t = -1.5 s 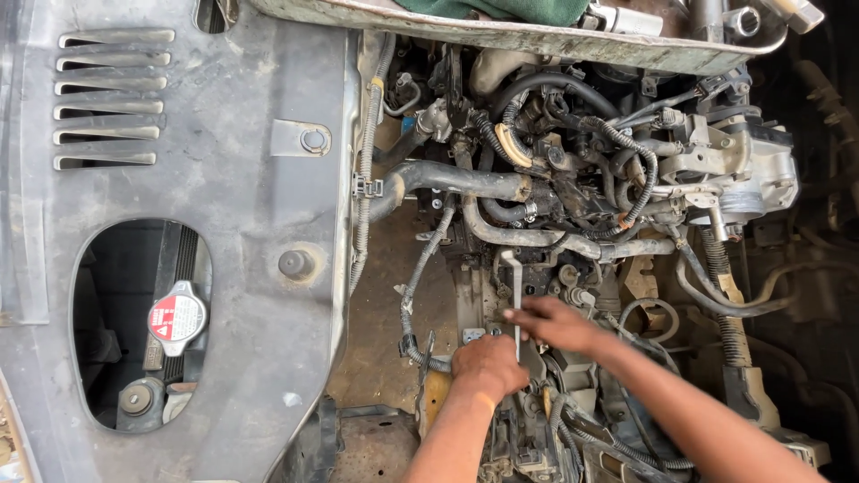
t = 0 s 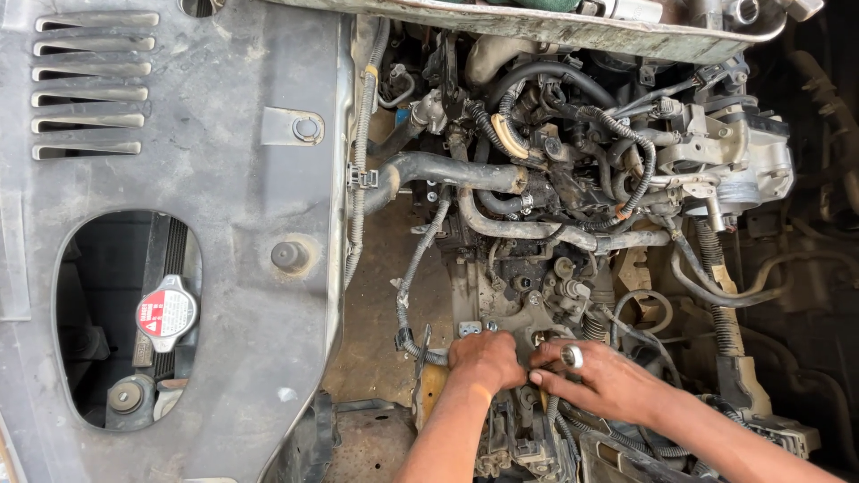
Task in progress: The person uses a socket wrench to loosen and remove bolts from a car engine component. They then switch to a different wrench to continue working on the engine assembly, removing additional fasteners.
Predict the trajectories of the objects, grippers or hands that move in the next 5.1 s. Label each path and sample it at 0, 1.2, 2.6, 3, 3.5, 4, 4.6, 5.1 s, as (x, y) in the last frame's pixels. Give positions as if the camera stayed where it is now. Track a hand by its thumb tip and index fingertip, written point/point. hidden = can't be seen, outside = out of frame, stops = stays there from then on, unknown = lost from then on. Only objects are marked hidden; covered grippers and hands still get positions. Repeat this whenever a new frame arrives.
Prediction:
silver offset ring wrench: (554, 353) (557, 334) (510, 295) (543, 324) (543, 335) (508, 299) (530, 315) (556, 331)
left hand: (519, 375)/(505, 370) (518, 362)/(508, 359) (508, 348)/(499, 355) (515, 369)/(507, 358) (513, 380)/(511, 369) (517, 365)/(504, 367) (516, 359)/(503, 364) (519, 376)/(512, 365)
right hand: (536, 377)/(530, 370) (537, 347)/(537, 362) (500, 300)/(507, 312) (524, 340)/(533, 353) (529, 352)/(539, 365) (499, 302)/(505, 324) (517, 333)/(517, 345) (528, 347)/(542, 366)

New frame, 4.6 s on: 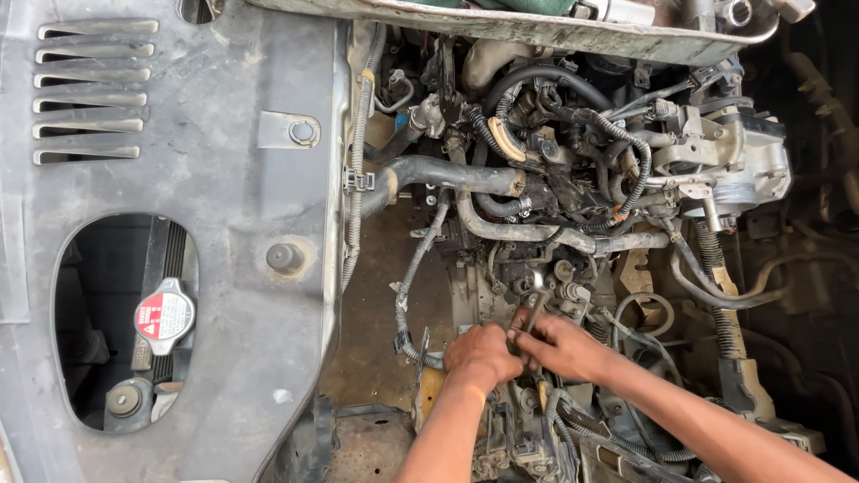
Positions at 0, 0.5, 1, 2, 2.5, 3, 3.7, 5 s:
silver offset ring wrench: (529, 318) (554, 334) (550, 325) (559, 322) (555, 347) (528, 307) (536, 319) (510, 299)
left hand: (515, 362)/(502, 367) (518, 380)/(511, 368) (514, 372)/(503, 379) (510, 365)/(505, 367) (512, 377)/(501, 370) (517, 372)/(499, 370) (518, 365)/(503, 367) (512, 362)/(505, 370)
right hand: (516, 336)/(516, 348) (526, 350)/(540, 369) (521, 345)/(526, 357) (537, 334)/(534, 349) (530, 359)/(539, 380) (523, 325)/(515, 332) (515, 336)/(515, 344) (500, 326)/(501, 330)

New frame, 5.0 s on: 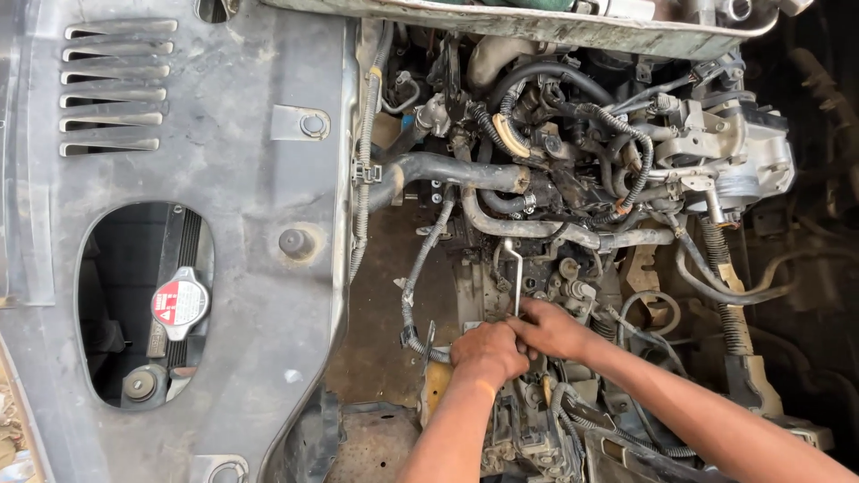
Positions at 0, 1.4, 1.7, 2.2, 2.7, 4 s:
silver offset ring wrench: (517, 295) (509, 302) (487, 323) (480, 300) (481, 296) (492, 291)
left hand: (519, 356)/(512, 365) (521, 362)/(506, 368) (521, 362)/(502, 373) (510, 338)/(502, 352) (496, 315)/(494, 329) (500, 322)/(495, 336)
right hand: (506, 322)/(507, 327) (509, 312)/(516, 309) (514, 360)/(502, 340) (496, 320)/(488, 325) (552, 371)/(529, 377) (546, 370)/(540, 376)

